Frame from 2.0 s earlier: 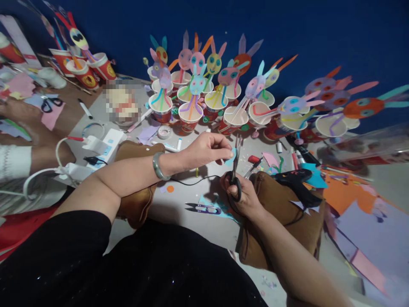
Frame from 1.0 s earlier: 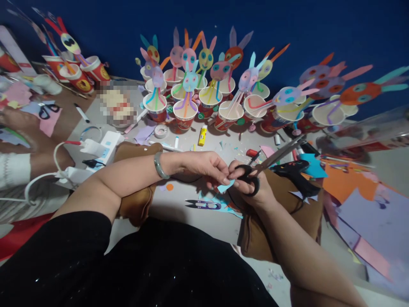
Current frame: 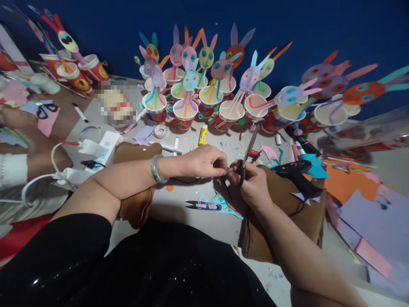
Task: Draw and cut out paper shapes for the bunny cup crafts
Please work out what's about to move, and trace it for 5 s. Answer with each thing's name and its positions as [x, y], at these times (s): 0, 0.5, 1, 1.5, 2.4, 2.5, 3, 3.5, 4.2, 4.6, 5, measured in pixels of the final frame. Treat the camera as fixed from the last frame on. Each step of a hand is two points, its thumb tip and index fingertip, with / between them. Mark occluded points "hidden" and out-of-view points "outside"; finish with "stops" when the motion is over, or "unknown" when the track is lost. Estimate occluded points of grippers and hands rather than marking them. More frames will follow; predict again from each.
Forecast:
black-handled scissors: [245, 160] [252, 163] [234, 164] stops
small light blue paper piece: [226, 173] [232, 163] [230, 154] [230, 154] [231, 155] [231, 155] [231, 154] [230, 154] [228, 152] stops
left hand: [222, 172]/[222, 173] [237, 162]/[231, 162] [239, 150]/[229, 151] [239, 150]/[229, 152] [238, 152]/[230, 150] [238, 153]/[229, 150] [234, 152]/[229, 150] [235, 152]/[227, 151] [231, 151]/[226, 151] [229, 151]/[224, 151] [228, 151]/[223, 152]
right hand: [223, 172]/[232, 174] [232, 173]/[231, 170] [222, 182]/[222, 177] [220, 181]/[224, 179] [225, 180]/[225, 181] stops

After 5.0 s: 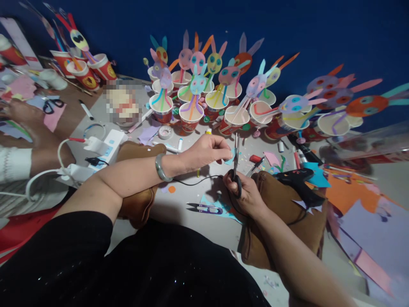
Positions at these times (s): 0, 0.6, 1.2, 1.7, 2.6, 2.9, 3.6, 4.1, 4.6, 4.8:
black-handled scissors: [235, 169] [251, 163] [255, 160] [253, 159] [254, 161] [244, 166] stops
small light blue paper piece: [230, 157] [233, 158] [242, 169] [240, 168] [234, 169] [234, 166] [231, 166] hidden hidden hidden
left hand: [233, 156]/[228, 156] [235, 156]/[230, 157] [242, 167]/[238, 167] [241, 160]/[233, 163] [238, 163]/[230, 164] [241, 168]/[231, 168] [235, 164]/[230, 167] [192, 145]/[192, 145] [187, 144]/[186, 143] [185, 145]/[185, 144]
right hand: [230, 183]/[230, 187] [238, 171]/[236, 182] [237, 171]/[242, 176] [232, 173]/[239, 175] [237, 169]/[235, 171] [230, 173]/[236, 177] [231, 172]/[236, 177] [233, 169]/[241, 176] [231, 169]/[239, 177] [229, 169]/[238, 176]

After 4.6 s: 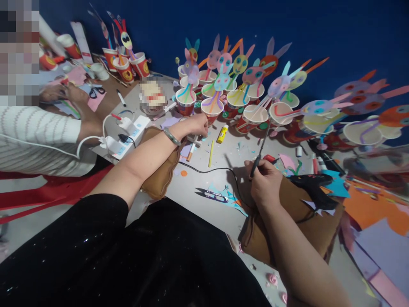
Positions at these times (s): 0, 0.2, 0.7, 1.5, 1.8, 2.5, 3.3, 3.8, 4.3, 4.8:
black-handled scissors: [259, 157] [257, 158] [255, 157] [254, 157] [253, 156] [250, 157] stops
left hand: [204, 137]/[203, 135] [202, 137]/[203, 135] [200, 137]/[203, 136] [200, 137]/[204, 135] [199, 133]/[204, 131] [179, 148]/[187, 135] [165, 143]/[176, 138] [180, 154]/[182, 155] [180, 155]/[178, 155] [180, 159]/[181, 157]
right hand: [244, 160]/[251, 170] [242, 161]/[250, 170] [239, 161]/[248, 170] [238, 161]/[246, 168] [237, 162]/[246, 168] stops

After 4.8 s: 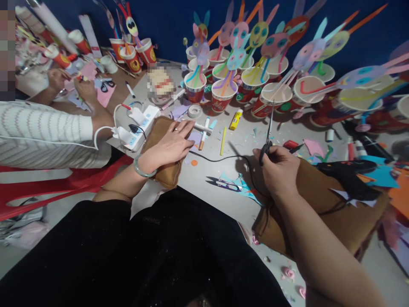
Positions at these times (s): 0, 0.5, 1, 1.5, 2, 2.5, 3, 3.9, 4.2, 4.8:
left hand: [190, 147]/[191, 146] [186, 155]/[187, 153] [188, 158]/[189, 153] [187, 157]/[187, 154] [196, 140]/[193, 144] [194, 140]/[191, 145] [193, 142]/[192, 144] [191, 146]/[191, 146] [200, 162]/[195, 160] [195, 158]/[190, 160]

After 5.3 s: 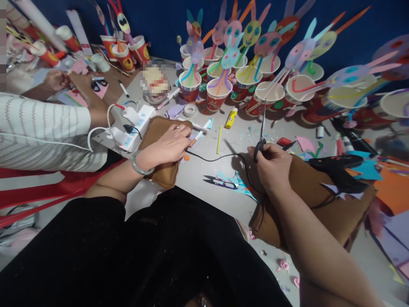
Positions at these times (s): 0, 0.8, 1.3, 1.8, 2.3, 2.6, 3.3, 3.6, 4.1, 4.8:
left hand: [186, 149]/[185, 150] [190, 151]/[188, 153] [187, 140]/[184, 142] [186, 142]/[183, 144] [187, 143]/[184, 146] [188, 141]/[186, 143] [189, 153]/[188, 158] [189, 154]/[187, 158] [227, 140]/[229, 142] [221, 144]/[224, 147]

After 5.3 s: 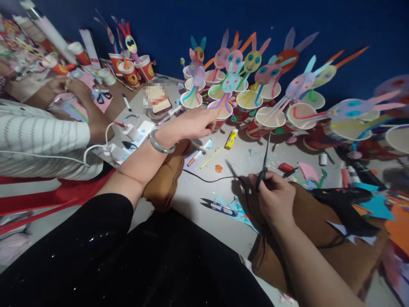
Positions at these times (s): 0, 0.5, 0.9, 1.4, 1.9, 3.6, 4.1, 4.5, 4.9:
black-handled scissors: [263, 171] [263, 169] [261, 168] [289, 174] [248, 167] [237, 139] [235, 137] stops
right hand: [247, 173]/[256, 182] [247, 174]/[256, 182] [246, 173]/[254, 182] [269, 170]/[271, 180] [244, 177]/[250, 185] [237, 167]/[260, 151] unknown

